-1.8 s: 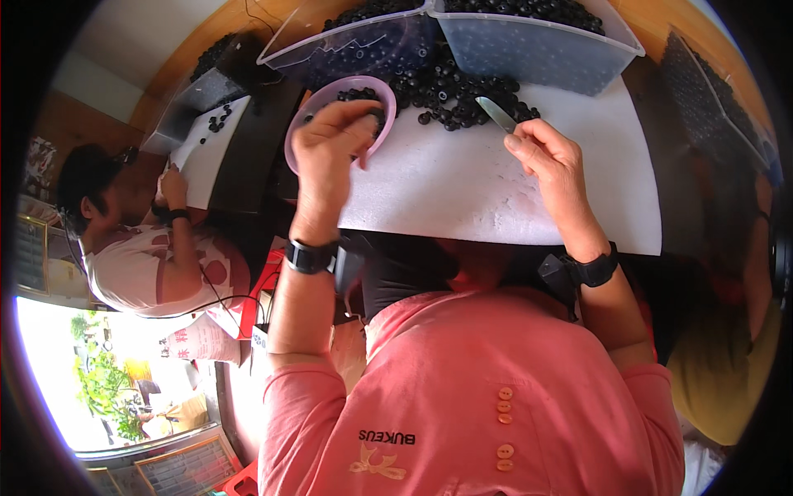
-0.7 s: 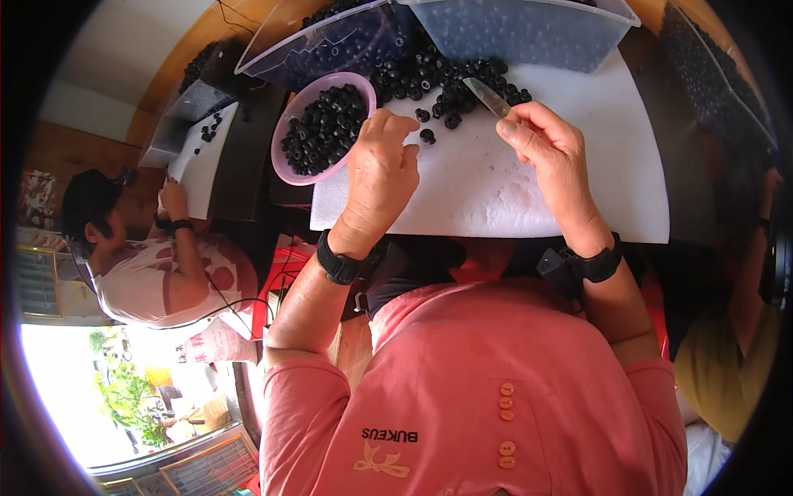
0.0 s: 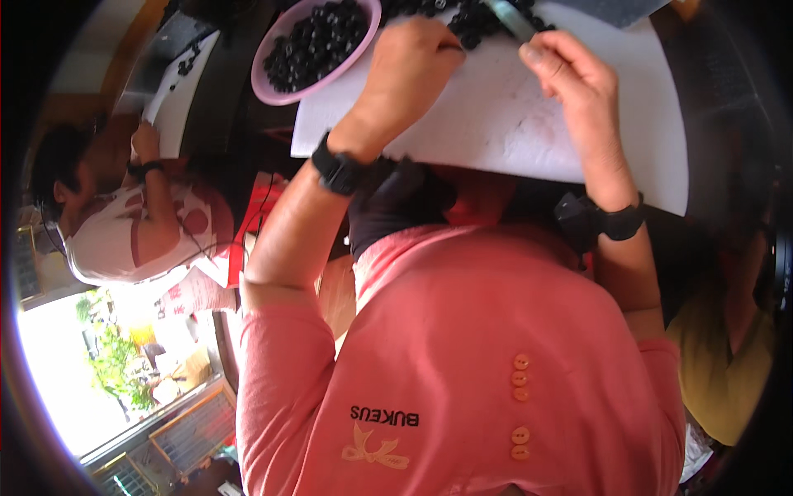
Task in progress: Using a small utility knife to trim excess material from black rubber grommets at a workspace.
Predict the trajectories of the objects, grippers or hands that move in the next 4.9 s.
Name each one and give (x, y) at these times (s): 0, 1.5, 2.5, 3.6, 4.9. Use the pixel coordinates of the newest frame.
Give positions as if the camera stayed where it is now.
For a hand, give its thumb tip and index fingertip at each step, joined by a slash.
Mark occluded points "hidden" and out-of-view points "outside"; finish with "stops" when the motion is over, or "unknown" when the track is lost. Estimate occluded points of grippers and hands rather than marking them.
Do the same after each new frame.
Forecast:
small utility knife: (520, 27) (505, 50) (490, 47) (514, 48) (499, 41)
left hand: (463, 58)/(454, 45) (479, 56)/(493, 57) (468, 52)/(484, 58) (473, 44)/(492, 42) (483, 55)/(491, 48)
right hand: (522, 49)/(530, 57) (498, 70)/(519, 68) (506, 49)/(507, 63) (519, 50)/(514, 65) (515, 43)/(520, 67)

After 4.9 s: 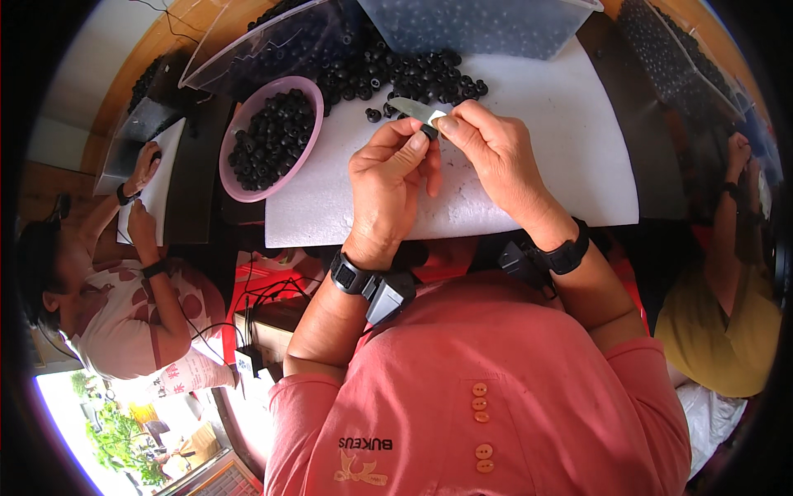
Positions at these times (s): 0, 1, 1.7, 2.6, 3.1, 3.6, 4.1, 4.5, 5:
small utility knife: (431, 118) (463, 91) (439, 110) (437, 116) (434, 120) (484, 85) (446, 108) (445, 110) (466, 92)
black rubber grommet: (429, 131) (429, 127) (435, 125) (439, 133) (441, 139) (439, 130) (449, 135) (446, 140) hidden
left hand: (418, 134)/(425, 125) (417, 126)/(435, 118) (423, 126)/(434, 118) (427, 130)/(438, 126) (431, 133)/(441, 133) (426, 126)/(445, 124) (437, 133)/(450, 128) (431, 138)/(443, 133) (283, 127)/(274, 112)
right hand: (444, 118)/(454, 136) (468, 105)/(464, 122) (448, 113)/(453, 127) (447, 121)/(453, 130) (448, 127)/(454, 133) (493, 96)/(481, 121) (451, 122)/(461, 136) (452, 121)/(459, 135) (470, 107)/(472, 122)

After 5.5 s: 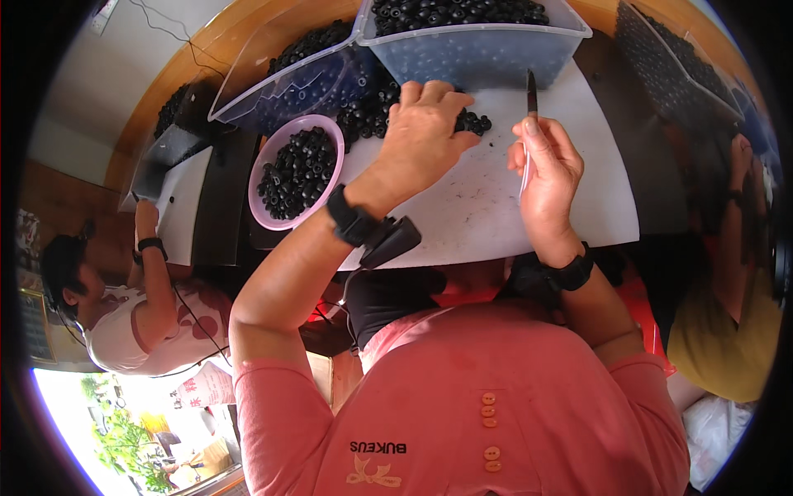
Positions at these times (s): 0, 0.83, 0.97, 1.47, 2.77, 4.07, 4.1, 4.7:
small utility knife: (533, 105) (528, 108) (529, 105) (524, 107) (507, 110) (453, 137) (452, 139) (440, 173)
black rubber grommet: hidden hidden hidden hidden (399, 195) (403, 192) (402, 192) (425, 189)
pile of black rubber grommets: (403, 112) (399, 109) (393, 110) (393, 111) (397, 134) stops
left hand: (469, 138)/(467, 102) (454, 148)/(471, 121) (470, 145)/(484, 115) (454, 166)/(471, 137) (401, 215)/(396, 177) (396, 200)/(405, 184) (398, 200)/(405, 184) (416, 190)/(428, 182)
right hand: (530, 118)/(518, 127) (523, 119)/(514, 129) (525, 118)/(516, 129) (521, 120)/(512, 130) (504, 123)/(500, 137) (463, 159)/(480, 165) (463, 161)/(480, 167) (443, 187)/(466, 180)

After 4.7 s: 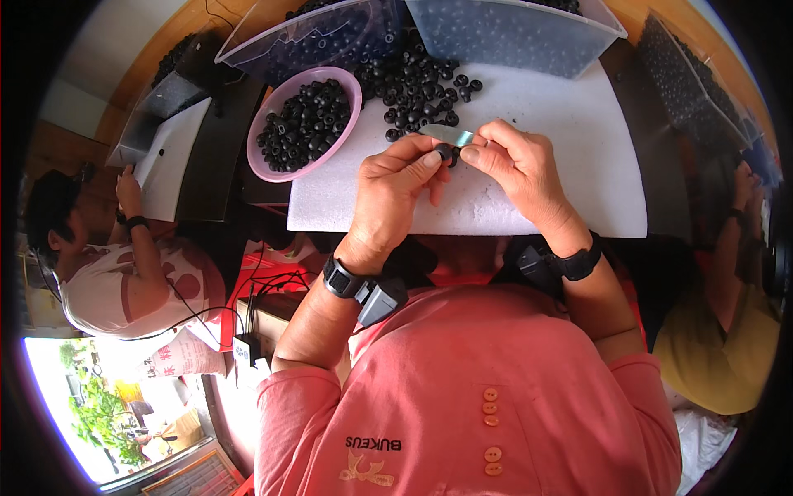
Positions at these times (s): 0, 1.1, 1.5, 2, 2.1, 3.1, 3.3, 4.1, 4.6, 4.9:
small utility knife: (461, 138) (456, 150) (445, 181) (451, 138) (451, 139) (451, 143) (450, 146) (462, 123) (469, 111) (470, 111)
left hand: (434, 151)/(447, 145) (439, 158)/(448, 152) (441, 150)/(452, 140) (438, 150)/(449, 143) (440, 152)/(451, 144) (444, 155)/(454, 147) (445, 158)/(455, 149) (309, 95)/(309, 80) (444, 168)/(447, 151) (426, 178)/(426, 158)
right hand: (463, 152)/(486, 148) (459, 164)/(478, 160) (458, 182)/(472, 176) (465, 143)/(473, 152) (465, 143)/(473, 152) (461, 147)/(476, 156) (461, 152)/(475, 161) (475, 130)/(478, 142) (482, 123)/(485, 136) (482, 123)/(486, 139)

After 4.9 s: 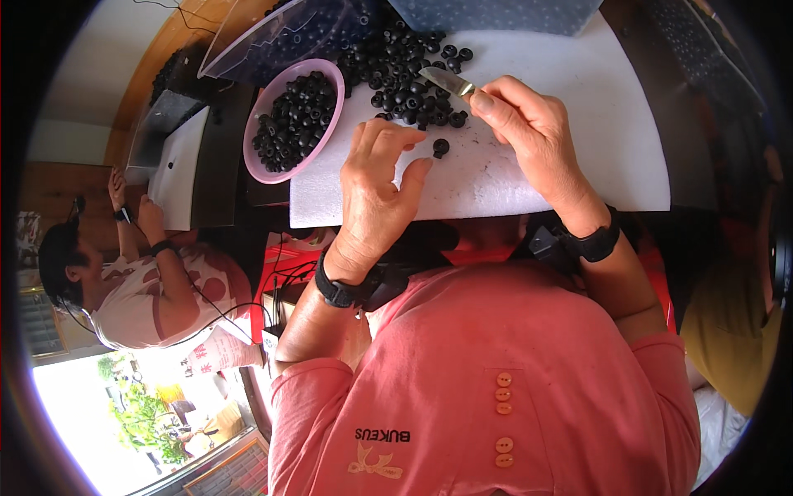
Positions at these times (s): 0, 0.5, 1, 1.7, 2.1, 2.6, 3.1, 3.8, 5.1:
small utility knife: (458, 86) (457, 93) (444, 113) (444, 117) (443, 117) (446, 115) (445, 117) (466, 87) (512, 56)
black rubber grommet: (441, 148) (443, 140) (447, 134) (447, 134) (448, 134) (451, 133) (452, 135) (459, 120) hidden
left hand: (423, 162)/(420, 142) (437, 152)/(441, 137) (436, 132)/(448, 127) (434, 130)/(446, 132) (436, 130)/(448, 132) (440, 129)/(451, 129) (439, 129)/(451, 132) (446, 118)/(464, 111) (453, 120)/(453, 105)
right hand: (473, 98)/(482, 113) (470, 104)/(480, 115) (463, 116)/(473, 123) (456, 121)/(473, 126) (458, 119)/(475, 128) (460, 118)/(475, 125) (460, 123)/(474, 128) (480, 95)/(482, 115) (510, 75)/(510, 92)

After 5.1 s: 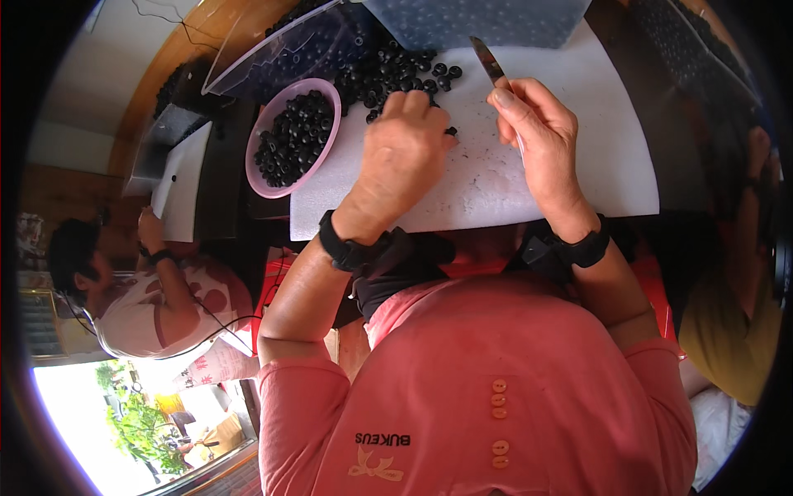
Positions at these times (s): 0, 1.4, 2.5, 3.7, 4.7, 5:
small utility knife: (496, 73) (466, 90) (438, 126) (434, 138) (442, 118) (439, 127)
black rubber grommet: (451, 131) (423, 156) (439, 148) (439, 154) (447, 141) (445, 145)
left hand: (444, 137)/(443, 122) (421, 161)/(415, 151) (427, 150)/(436, 138) (428, 150)/(439, 144) (437, 141)/(446, 128) (434, 146)/(440, 137)
right hand: (494, 91)/(495, 107) (472, 111)/(483, 121) (450, 137)/(466, 139) (449, 145)/(466, 149) (459, 125)/(465, 134) (454, 133)/(465, 141)

